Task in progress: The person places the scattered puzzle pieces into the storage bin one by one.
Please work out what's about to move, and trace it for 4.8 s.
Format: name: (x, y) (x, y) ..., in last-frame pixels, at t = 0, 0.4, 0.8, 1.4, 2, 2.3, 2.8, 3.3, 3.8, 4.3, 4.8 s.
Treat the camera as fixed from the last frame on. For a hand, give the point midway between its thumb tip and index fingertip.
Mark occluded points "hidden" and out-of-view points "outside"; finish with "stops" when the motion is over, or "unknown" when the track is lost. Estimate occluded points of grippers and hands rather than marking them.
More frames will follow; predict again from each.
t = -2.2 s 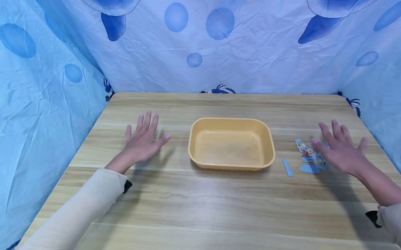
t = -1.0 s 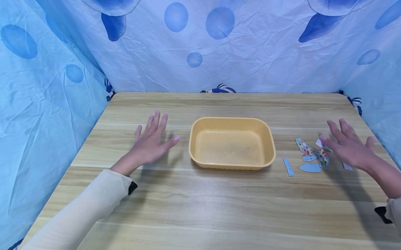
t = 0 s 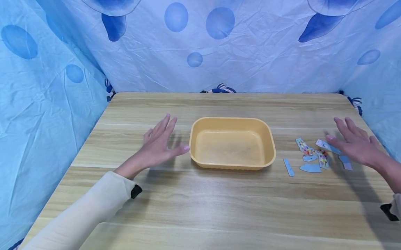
left hand: (178, 131) (182, 136) (186, 140) (189, 144) (192, 146) (193, 147) stops
right hand: (333, 126) (335, 128) (337, 130) (337, 136) (339, 136) (341, 137) (340, 138) (338, 140) (334, 142) (329, 143) (327, 145)

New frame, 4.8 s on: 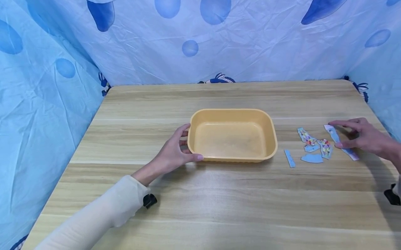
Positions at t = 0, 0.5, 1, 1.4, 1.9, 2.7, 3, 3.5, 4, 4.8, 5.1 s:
blue puzzle piece with white patterned tip: (333, 134) (334, 134) (337, 130) (338, 126) (339, 123) (326, 114) (320, 111) (307, 104) (294, 99) (269, 99) (260, 100)
right hand: (330, 134) (333, 134) (336, 129) (337, 125) (338, 123) (323, 113) (317, 110) (305, 103) (291, 99) (267, 99) (257, 101)

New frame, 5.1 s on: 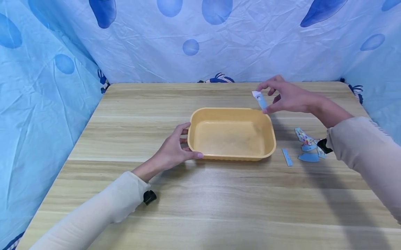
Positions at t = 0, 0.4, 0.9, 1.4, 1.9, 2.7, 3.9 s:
blue puzzle piece with white patterned tip: (260, 100) (250, 102) (243, 105) (232, 109) (221, 116) (209, 121) (208, 133)
right hand: (257, 100) (248, 103) (241, 106) (230, 112) (219, 118) (206, 123) (211, 115)

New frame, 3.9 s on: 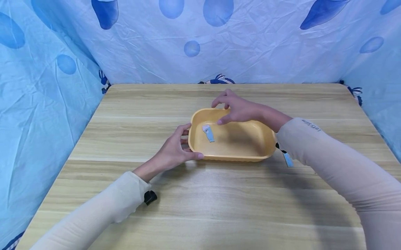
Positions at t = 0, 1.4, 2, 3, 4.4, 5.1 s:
right hand: (212, 115) (231, 107) (251, 102) (288, 103) (330, 128) (347, 151)

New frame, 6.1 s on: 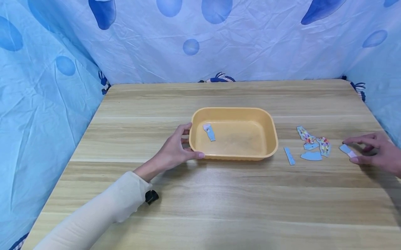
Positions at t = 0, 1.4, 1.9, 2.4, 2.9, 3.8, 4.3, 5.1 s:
blue puzzle piece with pink end: (348, 151) (346, 134) (332, 124) (326, 114) (321, 108) (300, 102) (287, 102) (263, 102)
right hand: (346, 152) (347, 132) (331, 123) (324, 113) (319, 105) (299, 101) (285, 101) (261, 101)

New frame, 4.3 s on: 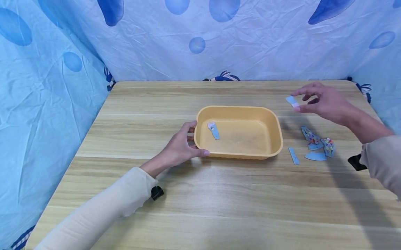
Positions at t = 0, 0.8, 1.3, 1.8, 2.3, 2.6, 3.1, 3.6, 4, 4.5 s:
blue puzzle piece with pink end: (293, 102) (269, 101) (254, 103) (244, 104) (235, 108) (232, 110) (226, 112) (224, 127) stops
right hand: (291, 101) (266, 100) (252, 102) (242, 104) (233, 108) (229, 110) (224, 112) (225, 112) (228, 110) (235, 107)

